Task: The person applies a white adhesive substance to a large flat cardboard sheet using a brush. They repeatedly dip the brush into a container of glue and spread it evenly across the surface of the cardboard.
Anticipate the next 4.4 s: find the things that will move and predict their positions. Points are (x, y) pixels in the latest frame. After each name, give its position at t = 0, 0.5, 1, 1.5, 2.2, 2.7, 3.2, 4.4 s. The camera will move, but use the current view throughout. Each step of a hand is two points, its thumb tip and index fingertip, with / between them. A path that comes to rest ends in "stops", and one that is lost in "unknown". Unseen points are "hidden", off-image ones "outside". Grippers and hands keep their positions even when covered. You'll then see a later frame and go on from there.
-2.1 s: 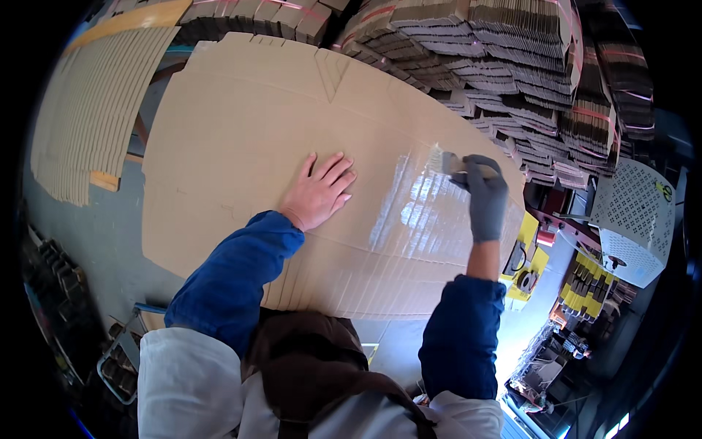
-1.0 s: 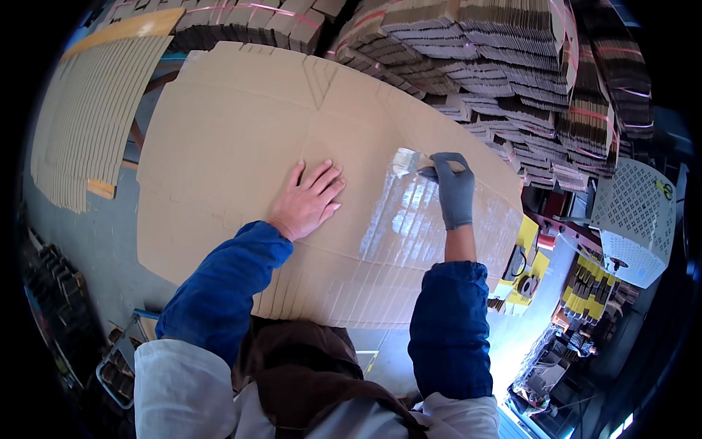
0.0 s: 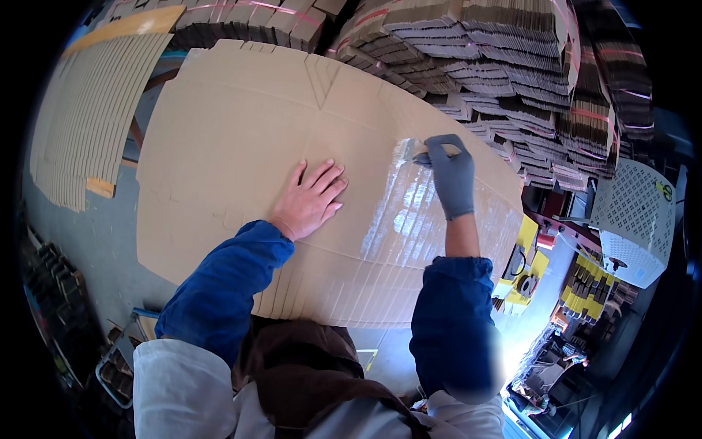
glue brush with wooden handle: (421, 151) (429, 163) (420, 187) (411, 202) (391, 229) (378, 252) (378, 263) (443, 181)
right hand: (433, 143)/(431, 146) (433, 157)/(432, 159) (421, 188)/(422, 186) (415, 206)/(417, 202) (399, 236)/(402, 231) (384, 262)/(388, 256) (379, 273)/(382, 266) (439, 187)/(441, 182)

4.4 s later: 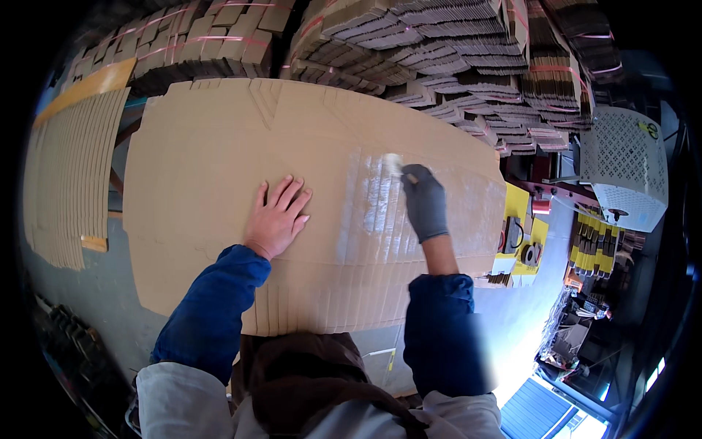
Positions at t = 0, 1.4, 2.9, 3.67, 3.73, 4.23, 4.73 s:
glue brush with wooden handle: (400, 170) (405, 172) (458, 199) (370, 265) (389, 260) (503, 298) (412, 281)
left hand: (301, 217)/(303, 193) (294, 224)/(298, 197) (286, 219)/(291, 194) (291, 213)/(297, 189) (291, 213)/(297, 188) (274, 203)/(279, 180) (254, 178)/(261, 152)
right hand: (398, 177)/(399, 172) (406, 196)/(400, 188) (444, 211)/(445, 202) (383, 283)/(378, 273) (387, 285)/(383, 276) (503, 305)/(504, 300) (407, 283)/(411, 280)

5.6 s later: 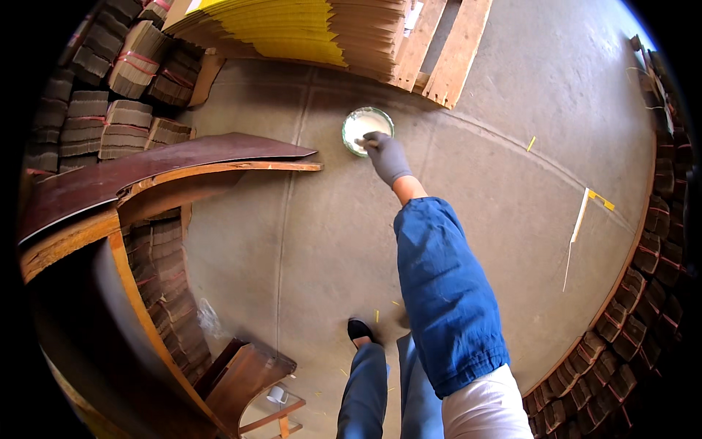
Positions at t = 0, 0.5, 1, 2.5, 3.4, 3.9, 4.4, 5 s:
glue brush with wooden handle: (367, 143) (391, 145) (582, 243) outside hidden (78, 388) (52, 337) (122, 438)
left hand: (140, 435)/(127, 422) (137, 434)/(124, 421) (165, 433)/(155, 422) (168, 429)/(154, 419) unknown
right hand: (365, 147)/(366, 139) (411, 149)/(404, 148) (636, 278)/(631, 257) outside unknown

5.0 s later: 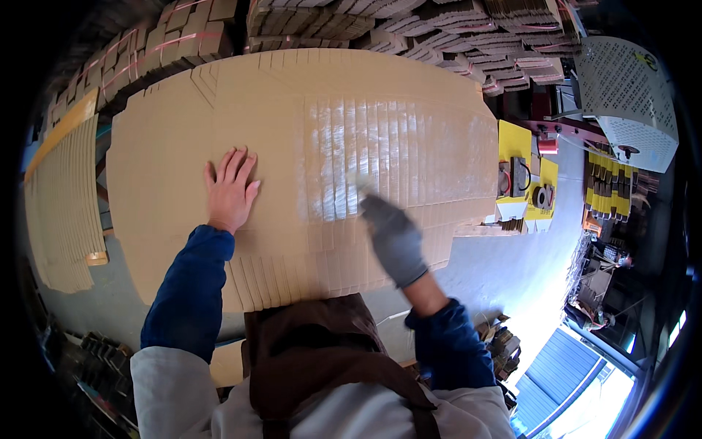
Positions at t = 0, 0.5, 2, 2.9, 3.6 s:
glue brush with wooden handle: (364, 191) (384, 168) (403, 211) (316, 217) (349, 198)
right hand: (379, 213)/(373, 201) (382, 184)/(380, 173) (403, 236)/(399, 227) (335, 240)/(333, 227) (354, 217)/(352, 209)

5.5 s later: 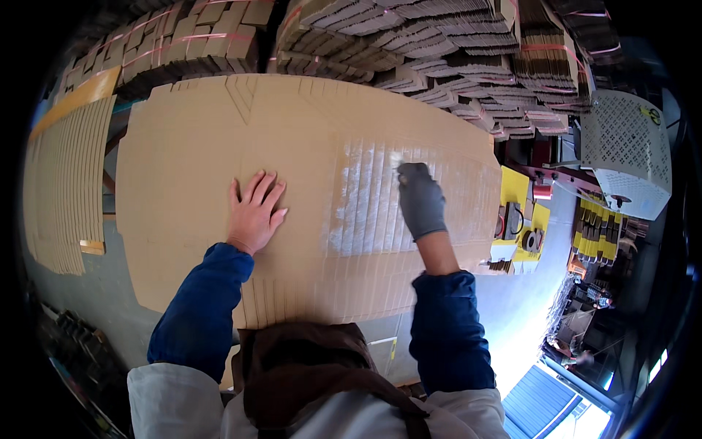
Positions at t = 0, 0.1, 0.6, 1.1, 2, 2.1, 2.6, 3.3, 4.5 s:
glue brush with wooden handle: (399, 167) (387, 160) (398, 154) (445, 156) (444, 159) (455, 160) (379, 144) (383, 142) (375, 171)
right hand: (403, 178)/(401, 175) (388, 176)/(386, 170) (404, 163)/(406, 155) (447, 159)/(448, 155) (446, 162)/(448, 158) (457, 162)/(459, 158) (387, 145)/(389, 143) (384, 139)/(386, 136) (379, 166)/(381, 166)

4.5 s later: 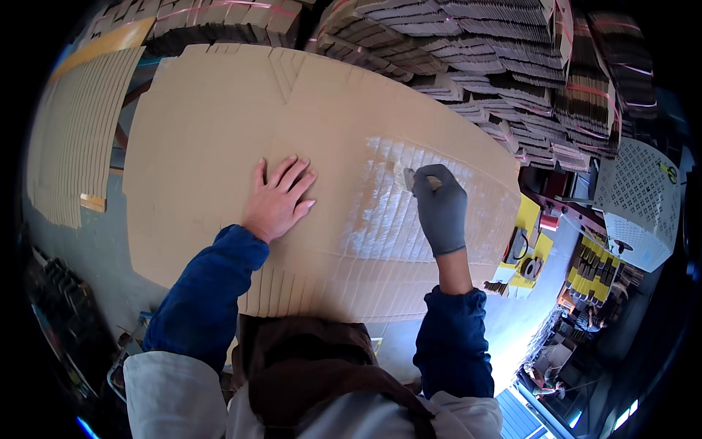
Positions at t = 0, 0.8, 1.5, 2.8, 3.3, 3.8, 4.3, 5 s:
glue brush with wooden handle: (412, 179) (400, 159) (383, 193) (411, 185) (369, 239) (362, 252) (387, 180) (489, 202)
right hand: (418, 175)/(419, 175) (412, 154)/(409, 155) (394, 188)/(394, 189) (401, 206)/(402, 196) (363, 267)/(362, 257) (351, 279)/(350, 271) (376, 204)/(374, 198) (482, 211)/(482, 204)

